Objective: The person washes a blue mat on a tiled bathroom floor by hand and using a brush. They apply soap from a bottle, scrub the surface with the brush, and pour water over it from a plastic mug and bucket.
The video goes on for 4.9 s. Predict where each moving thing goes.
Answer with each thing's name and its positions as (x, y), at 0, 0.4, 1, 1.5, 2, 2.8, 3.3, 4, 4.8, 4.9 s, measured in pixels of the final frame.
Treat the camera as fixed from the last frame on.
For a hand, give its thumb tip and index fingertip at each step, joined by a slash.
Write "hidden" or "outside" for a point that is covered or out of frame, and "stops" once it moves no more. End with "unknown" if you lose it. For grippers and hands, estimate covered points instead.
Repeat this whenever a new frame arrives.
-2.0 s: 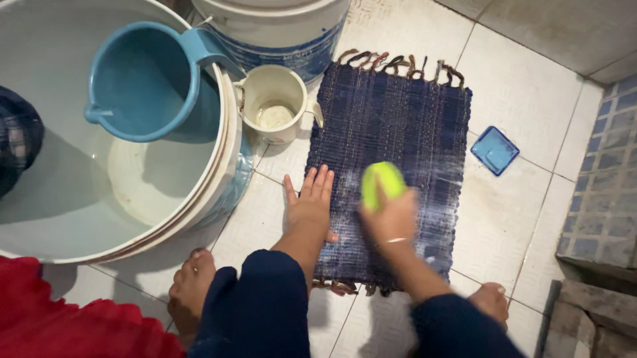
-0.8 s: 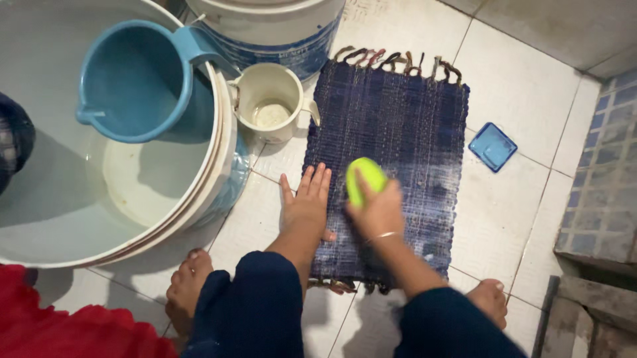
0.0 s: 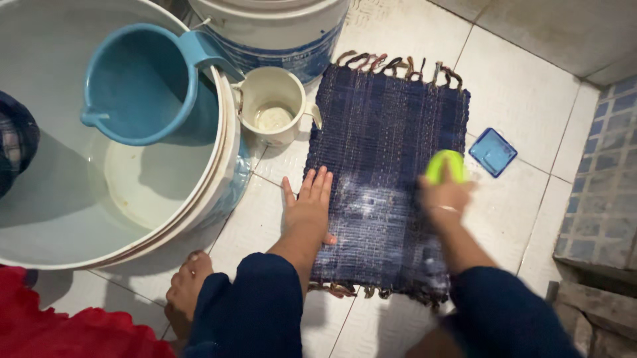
lime green scrub brush: (446, 172) (462, 166) (454, 170) (436, 171) (442, 170) (502, 158) (500, 143) (448, 158) (368, 191) (435, 183)
dark blue woven mat with tassels: (387, 178) (387, 178) (387, 178) (387, 178) (387, 178) (378, 196) stops
left hand: (332, 245)/(328, 171) (332, 245)/(326, 171) (333, 245)/(328, 171) (339, 200)/(324, 165) (317, 186)/(306, 175) (343, 203)/(338, 164) (337, 218)/(332, 157) (327, 220)/(335, 158) stops
right hand: (418, 175)/(450, 153) (430, 172)/(457, 147) (430, 180)/(457, 156) (413, 178)/(453, 164) (428, 176)/(457, 161) (481, 168)/(509, 144) (490, 147)/(501, 125) (440, 158)/(456, 138) (362, 211)/(377, 186) (413, 195)/(432, 179)

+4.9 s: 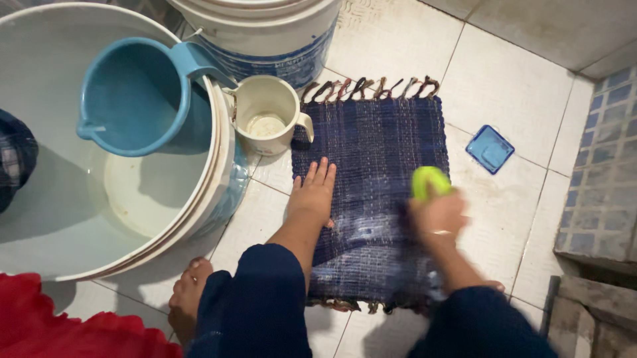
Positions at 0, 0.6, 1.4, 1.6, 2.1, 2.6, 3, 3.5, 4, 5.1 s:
lime green scrub brush: (431, 187) (455, 199) (379, 207) (450, 196) (451, 187) (455, 180) (418, 171) (408, 165) (382, 166) (393, 174)
right hand: (410, 200)/(428, 183) (432, 209)/(450, 189) (369, 227)/(387, 203) (430, 207)/(447, 189) (425, 198)/(442, 178) (430, 187)/(451, 168) (397, 186)/(425, 167) (388, 183)/(410, 168) (374, 188)/(402, 168) (377, 192)/(399, 169)

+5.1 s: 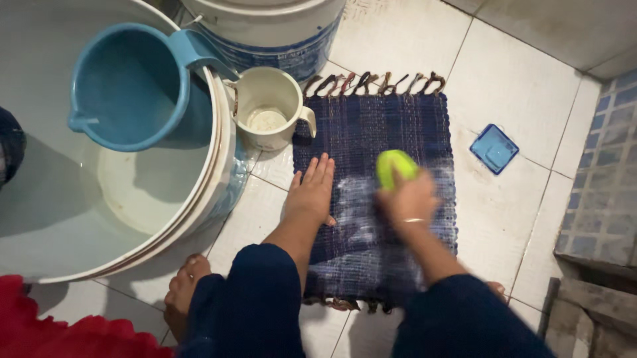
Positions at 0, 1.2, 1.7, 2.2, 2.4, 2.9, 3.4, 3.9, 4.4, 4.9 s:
lime green scrub brush: (397, 171) (462, 169) (450, 161) (432, 164) (475, 162) (510, 168) (529, 171) (491, 160) stops
right hand: (380, 189)/(403, 166) (440, 180)/(462, 158) (425, 175)/(447, 152) (408, 180)/(427, 156) (453, 173)/(476, 155) (497, 170)/(518, 156) (504, 171)/(508, 164) (486, 168)/(485, 152) (477, 178)/(484, 154) (473, 177)/(481, 152)

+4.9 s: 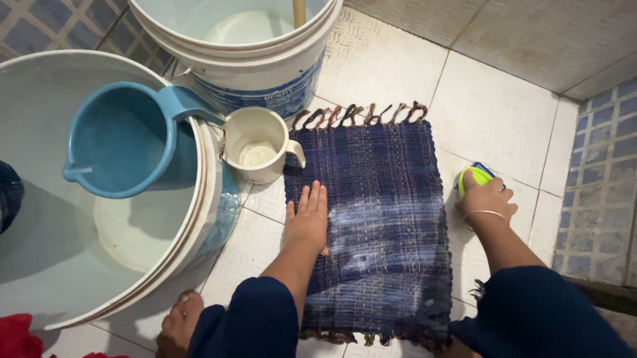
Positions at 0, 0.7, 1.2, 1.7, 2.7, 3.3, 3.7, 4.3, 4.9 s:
lime green scrub brush: (476, 184) (467, 177) (469, 190) (478, 187) (458, 198) (454, 199) (386, 193) (406, 185) (425, 178)
blue square soap dish: (481, 173) (486, 179) (485, 183) (478, 159) (484, 182) stops
right hand: (460, 198)/(466, 173) (451, 188)/(469, 161) (450, 200)/(473, 180) (496, 177)/(477, 167) (434, 210)/(457, 187) (424, 210)/(447, 186) (369, 213)/(388, 194) (383, 204)/(404, 183) (404, 192)/(426, 169)

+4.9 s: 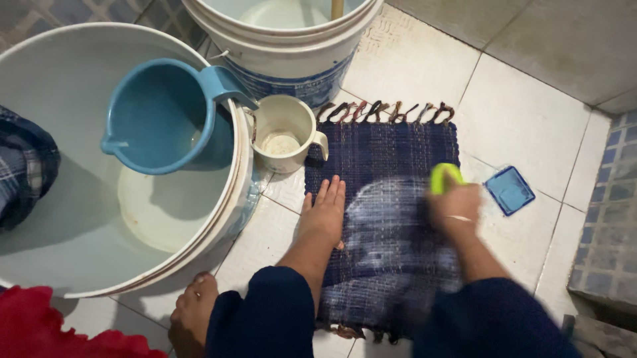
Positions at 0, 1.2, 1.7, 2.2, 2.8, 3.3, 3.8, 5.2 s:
lime green scrub brush: (446, 182) (468, 176) (459, 170) (436, 173) (449, 203) (432, 199) (404, 186) (418, 161)
right hand: (424, 195)/(447, 174) (443, 183)/(465, 162) (433, 180)/(454, 159) (416, 183)/(430, 170) (421, 212)/(446, 186) (410, 210)/(442, 202) (386, 206)/(404, 181) (398, 180)/(417, 154)

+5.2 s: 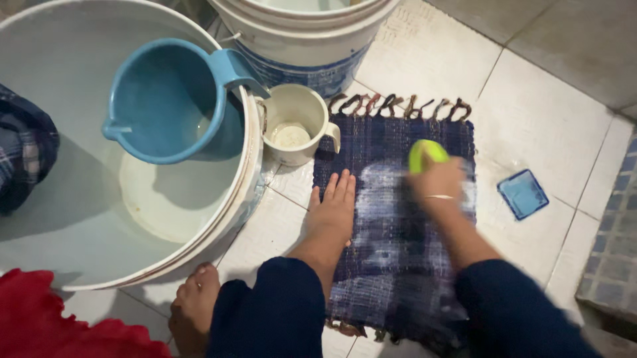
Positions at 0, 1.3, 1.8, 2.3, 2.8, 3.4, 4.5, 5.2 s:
lime green scrub brush: (428, 159) (472, 159) (467, 150) (476, 149) (471, 138) (487, 136) (469, 135) (483, 137)
left hand: (343, 242)/(351, 177) (351, 217)/(342, 163) (350, 216)/(341, 162) (351, 216)/(343, 161) (344, 190)/(343, 162) (347, 193)/(344, 162) stops
right hand: (406, 177)/(427, 152) (451, 167)/(466, 151) (446, 156)/(466, 137) (456, 157)/(475, 138) (444, 145)/(466, 128) (460, 143)/(485, 123) (442, 144)/(470, 123) (456, 145)/(475, 132)

